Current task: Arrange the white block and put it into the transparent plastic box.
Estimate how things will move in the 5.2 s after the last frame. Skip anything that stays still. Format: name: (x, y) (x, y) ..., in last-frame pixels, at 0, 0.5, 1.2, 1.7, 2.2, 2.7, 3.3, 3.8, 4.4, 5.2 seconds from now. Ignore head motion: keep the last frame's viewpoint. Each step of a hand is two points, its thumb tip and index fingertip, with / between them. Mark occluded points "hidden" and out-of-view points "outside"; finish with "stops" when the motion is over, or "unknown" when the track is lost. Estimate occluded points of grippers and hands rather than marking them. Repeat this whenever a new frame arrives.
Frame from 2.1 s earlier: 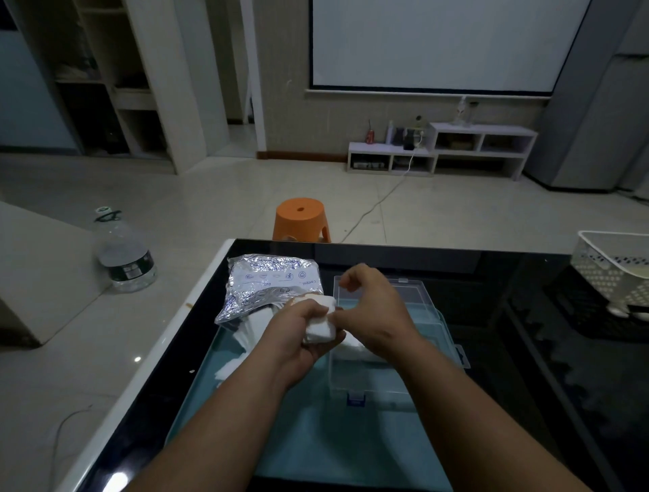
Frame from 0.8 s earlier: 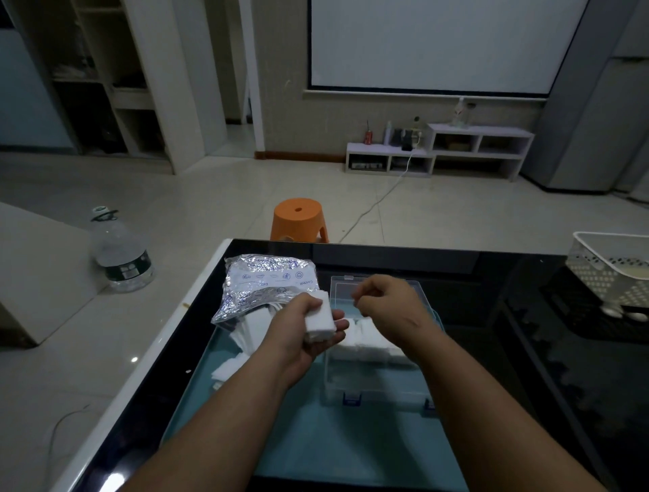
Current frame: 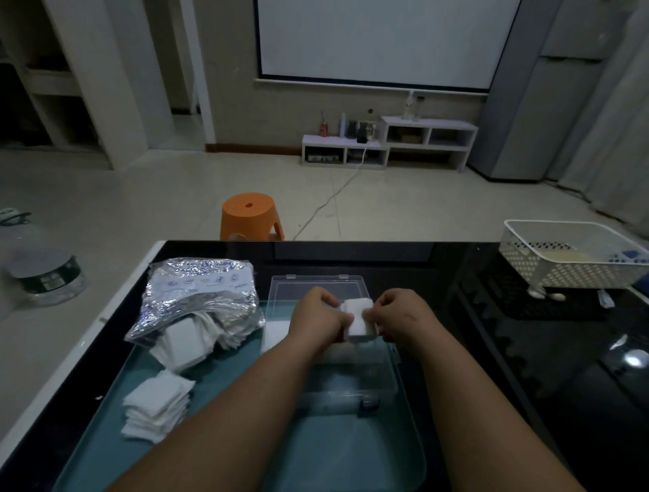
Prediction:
stack of white cotton pads: (358, 319) (365, 331) (364, 340) stops
stack of white cotton pads: (157, 405) (157, 405) (157, 405) (157, 405) (157, 405) (172, 410) (220, 350) (249, 327) (258, 318) (235, 324)
left hand: (351, 321)/(338, 306) (354, 332)/(358, 323) (345, 328)/(357, 319) (262, 330)/(272, 321) (178, 365)/(185, 357) (154, 438)/(178, 383) (226, 356)/(216, 331) (238, 325)/(242, 321) (252, 315)/(247, 303) (245, 312)/(261, 303)
right hand: (366, 314)/(370, 315) (372, 325)/(373, 323) (378, 321)/(369, 318) (316, 319)/(308, 305) (238, 351)/(222, 344) (222, 371)/(207, 363) (274, 322)/(260, 318) (252, 317)/(278, 306) (265, 326)/(282, 304) (256, 325)/(253, 324)

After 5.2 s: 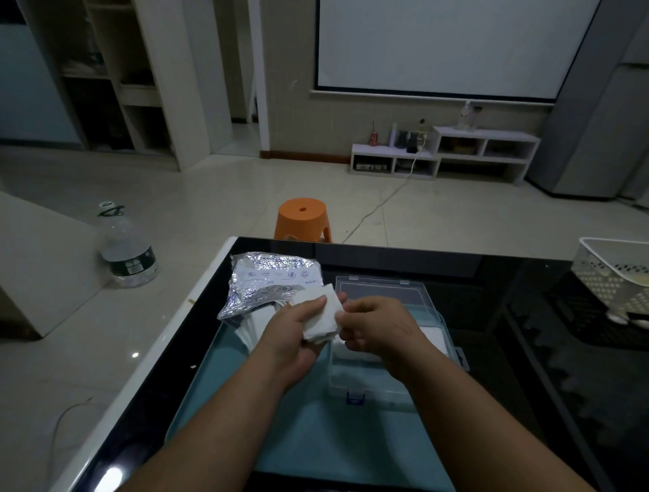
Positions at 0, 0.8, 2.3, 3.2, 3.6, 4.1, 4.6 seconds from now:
stack of white cotton pads: (318, 312) (318, 324) (321, 330) (323, 333) (317, 330) (335, 332) (349, 356)
left hand: (328, 303)/(339, 297) (338, 308)/(336, 292) (346, 325)/(345, 290) (342, 336)/(346, 298) (322, 316)/(326, 308) (334, 317)/(328, 311) (345, 354)/(335, 343)
right hand: (338, 316)/(335, 315) (315, 361)/(325, 271) (314, 360)/(312, 275) (318, 359)/(313, 277) (355, 321)/(352, 311) (345, 334)/(358, 320) (366, 355)/(366, 353)

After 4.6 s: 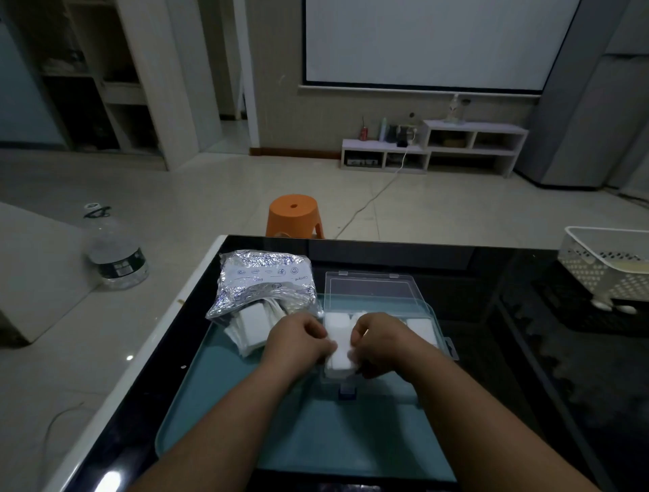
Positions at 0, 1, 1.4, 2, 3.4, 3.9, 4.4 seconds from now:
stack of white cotton pads: (340, 351) (342, 371) stops
left hand: (336, 349)/(325, 339) (336, 367)/(338, 349) (306, 323)/(302, 335) (250, 328)/(237, 327) (264, 319)/(241, 319) (249, 335)/(239, 318) (237, 319)/(231, 316)
right hand: (356, 349)/(356, 347) (353, 371)/(347, 354) (349, 336)/(340, 337) (287, 324)/(282, 311) (282, 331)/(275, 316) (252, 334)/(279, 341) (284, 328)/(289, 317)

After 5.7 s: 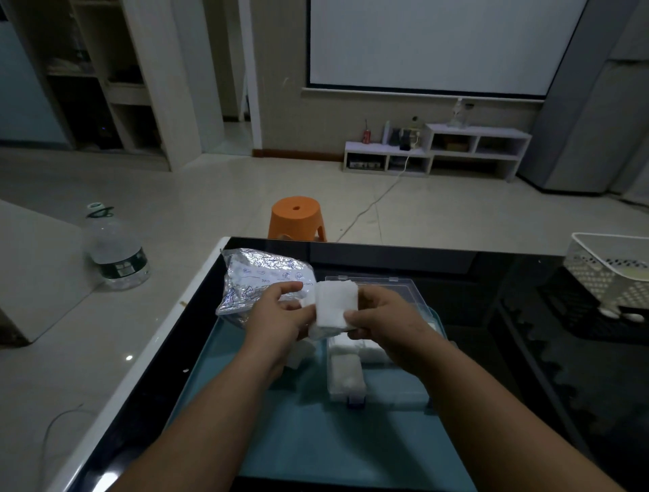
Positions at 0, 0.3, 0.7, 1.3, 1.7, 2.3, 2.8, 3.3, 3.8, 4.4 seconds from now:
stack of white cotton pads: (334, 307) (331, 307) (323, 308) (316, 311) (307, 311) (314, 317) (314, 315) (317, 317) (323, 318) (313, 317)
left hand: (320, 308)/(305, 284) (318, 314)/(311, 284) (322, 300)/(310, 280) (312, 285)/(332, 293) (323, 307)/(329, 290) (332, 307)/(329, 277) (323, 292)/(334, 281) (340, 311)/(330, 275) (311, 283)/(343, 294) (332, 299)/(329, 280)
right hand: (346, 317)/(339, 297) (341, 311)/(346, 296) (339, 305)/(335, 295) (319, 315)/(332, 312) (332, 305)/(341, 287) (309, 346)/(317, 302) (309, 345)/(322, 298) (312, 352)/(322, 290) (300, 358)/(319, 300) (311, 345)/(325, 305)

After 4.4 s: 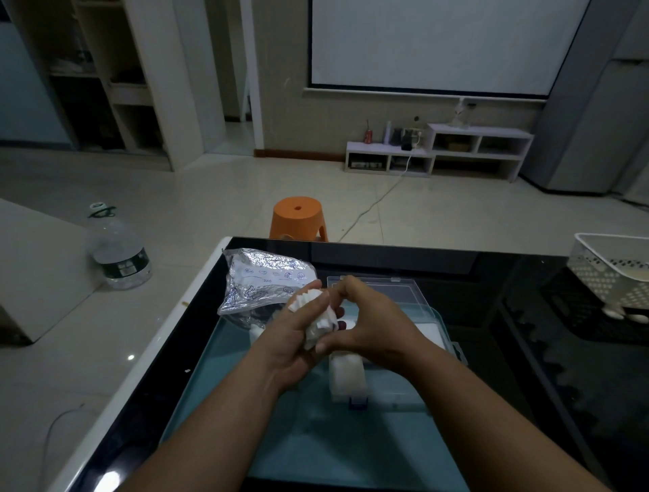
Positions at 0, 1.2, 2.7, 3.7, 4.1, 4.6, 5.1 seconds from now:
stack of white cotton pads: (315, 317) (325, 322) (339, 315) (386, 360) (383, 374) (383, 378) (378, 375)
left hand: (335, 299)/(331, 279) (348, 311)/(337, 277) (334, 314)/(336, 309) (381, 355)/(370, 357) (371, 360)/(370, 358) (379, 372)/(374, 357) (355, 341)/(362, 332)
right hand: (313, 345)/(328, 304) (311, 353)/(315, 275) (349, 310)/(356, 304) (393, 362)/(397, 362) (385, 367)/(387, 366) (394, 377)/(388, 370) (390, 354)/(391, 353)

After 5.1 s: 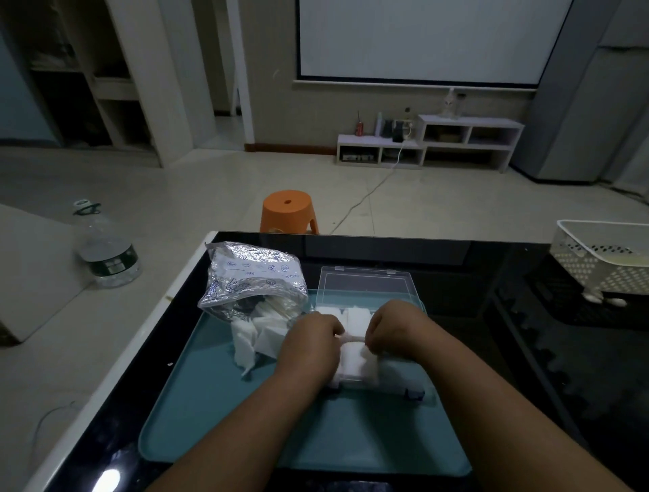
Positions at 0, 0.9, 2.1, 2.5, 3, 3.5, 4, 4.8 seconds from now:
loose bunch of white cotton pads: (260, 336) (262, 332) (307, 300) (319, 310) (322, 301) (321, 303) (322, 304) (324, 311)
left hand: (335, 330)/(342, 321) (243, 351)/(261, 309) (279, 311)/(289, 304) (299, 313)/(289, 299) (298, 314)/(289, 297) (298, 312)/(289, 295) (301, 310)/(294, 290) (308, 307)/(302, 287)
right hand: (370, 341)/(372, 341) (273, 340)/(279, 306) (325, 297)/(320, 291) (329, 308)/(329, 303) (329, 298)/(331, 288) (330, 295)/(330, 291) (331, 296)/(327, 294) (326, 303)/(330, 289)

